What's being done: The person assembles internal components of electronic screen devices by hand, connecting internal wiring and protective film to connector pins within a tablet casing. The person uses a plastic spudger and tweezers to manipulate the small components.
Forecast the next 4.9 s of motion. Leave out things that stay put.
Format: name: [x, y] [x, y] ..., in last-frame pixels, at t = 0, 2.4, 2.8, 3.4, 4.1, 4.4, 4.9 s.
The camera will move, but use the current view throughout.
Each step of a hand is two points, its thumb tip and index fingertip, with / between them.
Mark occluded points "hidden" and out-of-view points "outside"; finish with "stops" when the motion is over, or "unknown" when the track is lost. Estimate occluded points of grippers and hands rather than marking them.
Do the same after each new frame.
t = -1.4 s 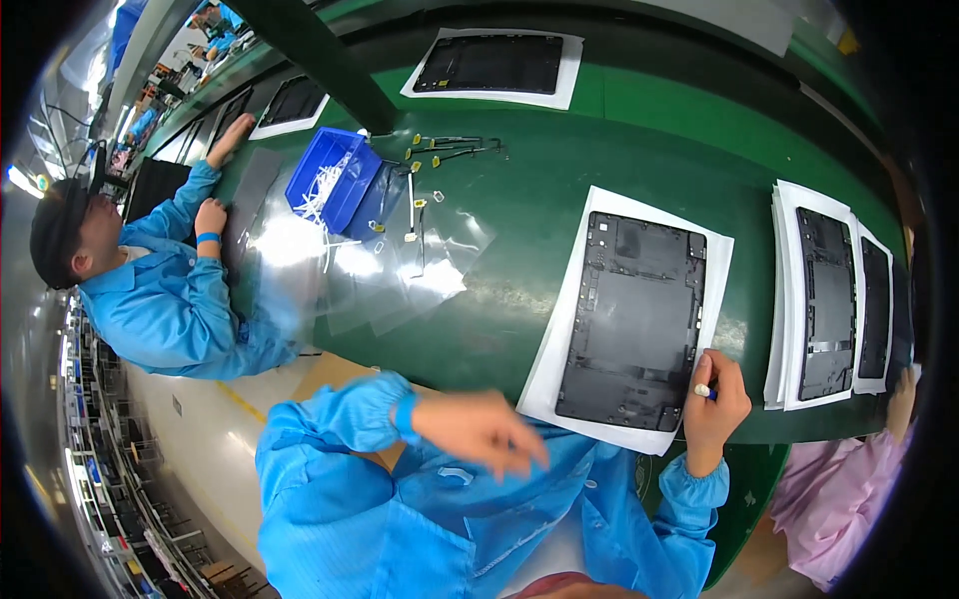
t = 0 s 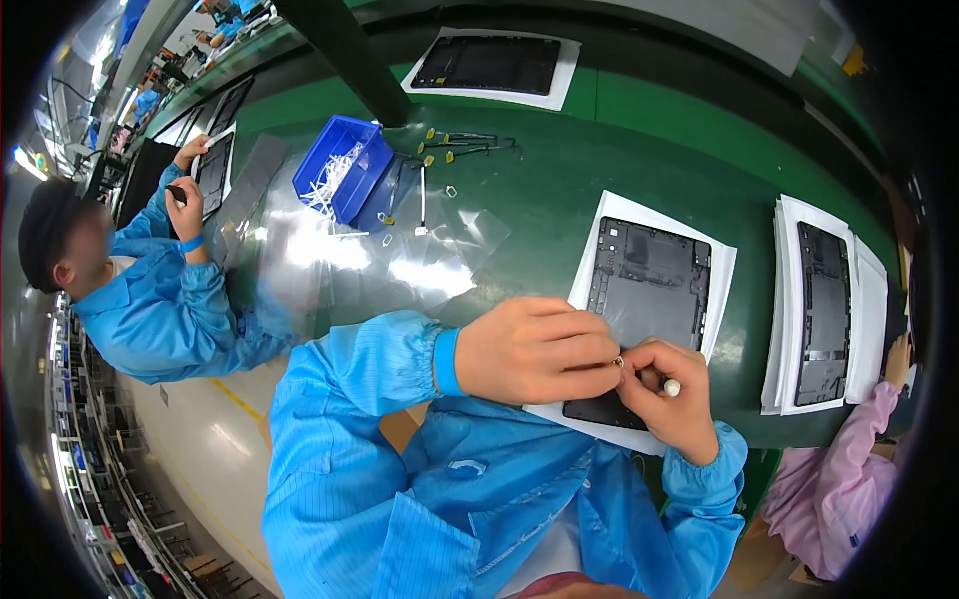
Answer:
blue spudger with white end: [668, 386] [650, 395] [655, 391] [665, 393] [710, 348] [687, 355] [766, 347]
flex cable with gold pin connector: [619, 362] [611, 369] [615, 363] [624, 365] [654, 329] [652, 317] [738, 309]
white backing strip: hidden hidden hidden hidden [637, 351] [504, 263] [319, 156]
left hand: [586, 372]/[611, 372] [373, 216]/[369, 217] [312, 159]/[307, 147] [453, 199]/[451, 198] [613, 339]/[632, 316] [608, 338]/[640, 324] [287, 165]/[290, 155]
right hand: [614, 379]/[620, 371] [616, 380]/[622, 373] [619, 375]/[627, 369] [627, 375]/[635, 370] [671, 319]/[657, 320] [655, 327]/[641, 326] [735, 313]/[730, 318]

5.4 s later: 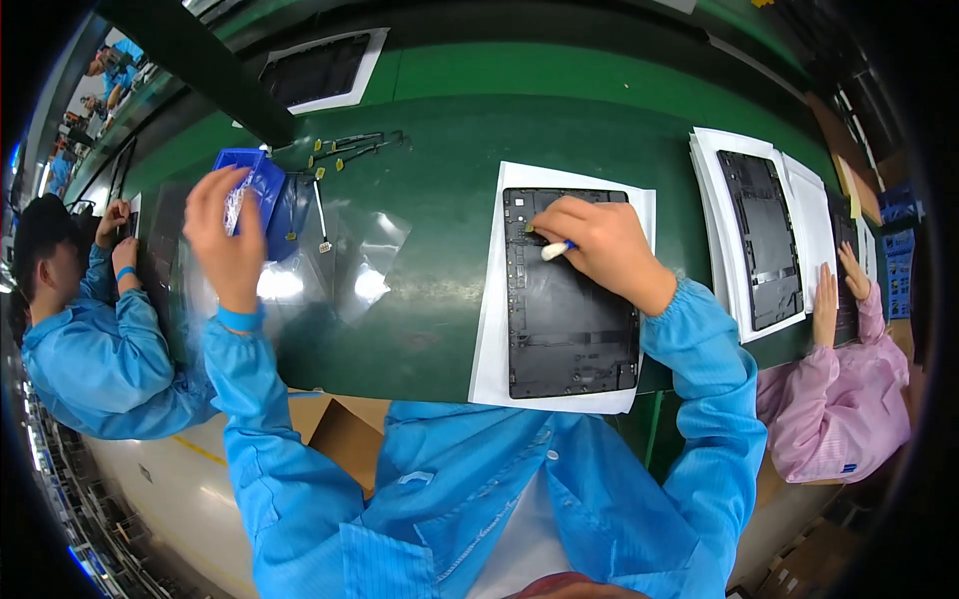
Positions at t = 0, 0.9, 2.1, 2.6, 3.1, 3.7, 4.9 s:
blue spudger with white end: [566, 246] [564, 259] [619, 219] [616, 219] [610, 212] stops
flex cable with gold pin connector: [532, 228] [527, 231] [559, 235] stops
left hand: [245, 193]/[243, 173] [457, 244]/[474, 231] [533, 281]/[538, 237] [530, 275]/[538, 237] [530, 267]/[551, 234] [534, 259]/[557, 232] unknown
right hand: [557, 241]/[544, 226] [557, 245]/[534, 231] [600, 232]/[602, 227] stops

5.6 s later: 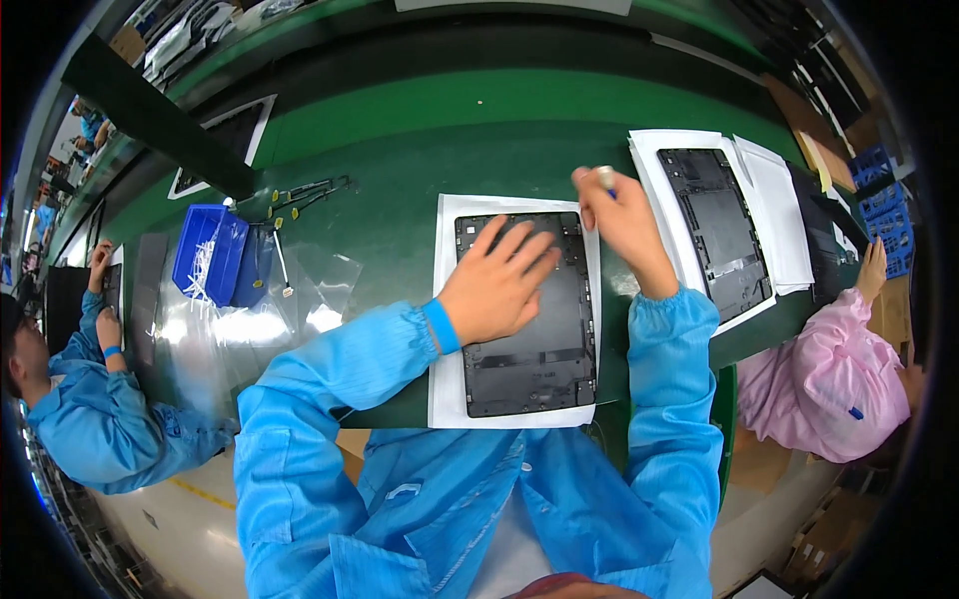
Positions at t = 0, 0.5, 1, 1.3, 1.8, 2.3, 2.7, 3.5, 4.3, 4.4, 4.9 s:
blue spudger with white end: [610, 186] [616, 261] [631, 416] [642, 441] [513, 233] [521, 372] [536, 374] [662, 338] [682, 386] [683, 383] [664, 354]
black tablet casing on white sheet: [527, 313] [527, 313] [527, 313] [527, 313] [527, 313] [527, 313] [520, 308] [351, 98] stops
black tablet casing on white sheet: [715, 232] [715, 232] [715, 232] [715, 232] [715, 232] [715, 232] [715, 232] [715, 232] [733, 230] [727, 225] [521, 265]
flex cable with gold pin connector: [518, 258] [525, 258] [525, 258] [525, 258] [525, 258] [525, 258] [501, 256] [314, 109] stops
left hand: [532, 290]/[550, 252] [505, 299]/[513, 236] stops
right hand: [573, 182]/[580, 207] [599, 235]/[604, 257] [617, 389]/[616, 396] [625, 418]/[622, 426] [490, 219]/[487, 230] [490, 374]/[500, 380] [515, 368]/[510, 382] [682, 314]/[655, 333] [695, 364]/[690, 344] [696, 364]/[689, 344] [643, 329]/[623, 334]

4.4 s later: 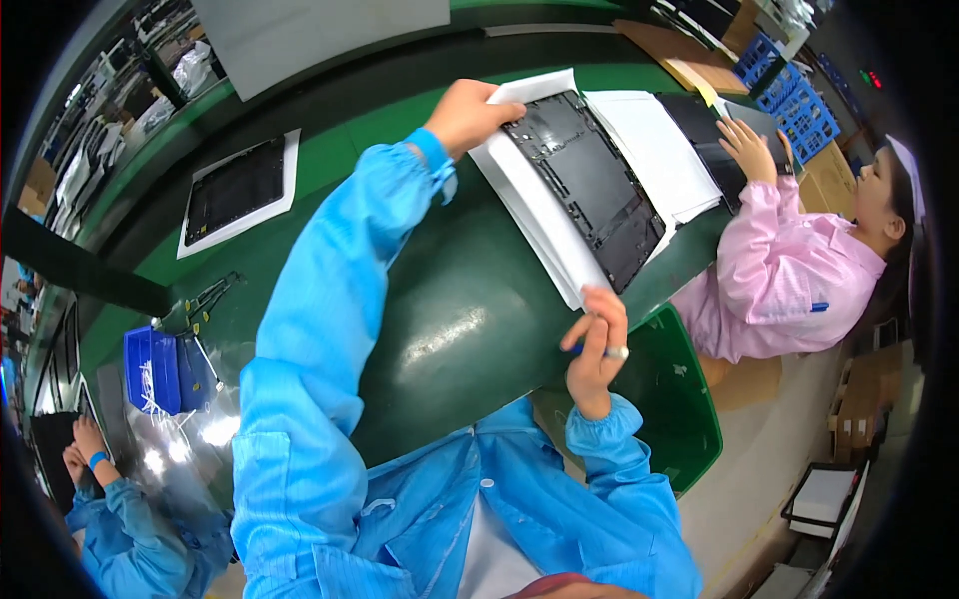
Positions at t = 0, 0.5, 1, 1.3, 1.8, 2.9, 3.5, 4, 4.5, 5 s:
blue spudger with white end: [596, 350] [563, 331] [580, 298] [538, 302] [534, 313] [511, 311] [511, 278] [474, 252] [534, 378] [480, 240]
black tablet casing on white sheet: [587, 183] [399, 298] [393, 308] stops
flex cable with gold pin connector: [207, 359] [207, 359] [207, 359] [207, 359] [209, 343] hidden [407, 341] stops
left hand: [522, 107]/[512, 109] [330, 217]/[331, 206] [198, 368]/[195, 365] [223, 361]/[213, 367] [222, 352]/[219, 353] [344, 347]/[337, 340] [417, 367]/[410, 354] [418, 363]/[411, 349] stops
right hand: [602, 328]/[589, 311] [531, 315]/[516, 327] [545, 283]/[536, 299] [492, 290]/[489, 307] [491, 298]/[487, 315] [480, 290]/[478, 304] [477, 258]/[480, 285] [435, 243]/[455, 256] [492, 377]/[513, 385] [444, 229]/[450, 250]

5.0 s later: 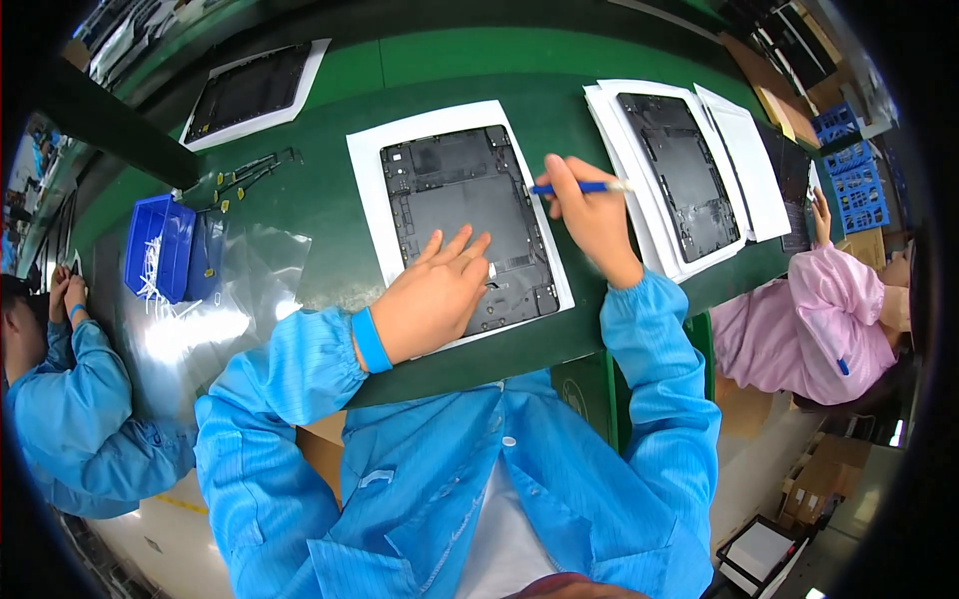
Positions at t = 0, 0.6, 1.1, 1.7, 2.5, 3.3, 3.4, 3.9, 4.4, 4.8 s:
blue spudger with white end: [580, 187] [554, 173] [587, 266] [605, 272] [527, 294] [533, 265] [536, 263] [478, 255] [492, 262] [611, 195]
flex cable with gold pin connector: [491, 271] [491, 272] [493, 271] [487, 279] [474, 294] [499, 273] [496, 276] [408, 251] [424, 268] [562, 167]
left hand: [479, 290]/[475, 275] [480, 295]/[476, 275] [481, 294]/[478, 276] [509, 344]/[517, 339] [437, 270]/[435, 264] [145, 246]/[138, 263] [144, 250]/[133, 271] [415, 294]/[416, 258] [405, 297]/[415, 282] [174, 274]/[173, 269]
right hand: [549, 164]/[543, 188] [521, 156]/[531, 176] [555, 242]/[561, 260] [571, 257]/[539, 282] [464, 283]/[465, 275] [486, 254]/[492, 246] [486, 257]/[492, 250] [419, 263]/[410, 270] [433, 266]/[417, 293] [557, 176]/[540, 184]

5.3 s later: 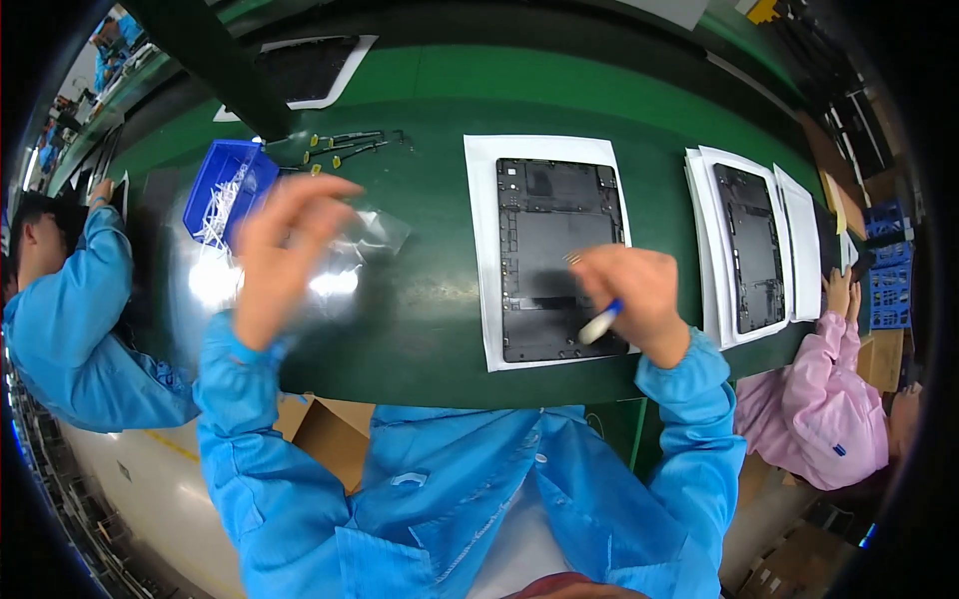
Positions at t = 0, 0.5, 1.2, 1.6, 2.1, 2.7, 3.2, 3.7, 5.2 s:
blue spudger with white end: [608, 314] [600, 285] [535, 169] [518, 172] [578, 167] [570, 168] [573, 171] [582, 164] [591, 176]
flex cable with gold pin connector: [575, 259] [558, 264] [518, 202] [514, 198] [540, 201] [540, 203] [540, 202] [542, 202] [548, 206]
left hand: [332, 219]/[340, 196] [533, 271]/[538, 248] [491, 208]/[501, 191] [491, 219]/[511, 197] [515, 229]/[516, 198] [508, 228]/[525, 204] [502, 227]/[526, 202] stops
right hand: [581, 271]/[578, 265] [555, 279]/[557, 253] [523, 201]/[543, 207] [523, 205]/[542, 200] [566, 199]/[570, 196] [565, 203]/[573, 199] [570, 203]/[581, 198] [569, 201]/[575, 192] [586, 205]/[608, 196]

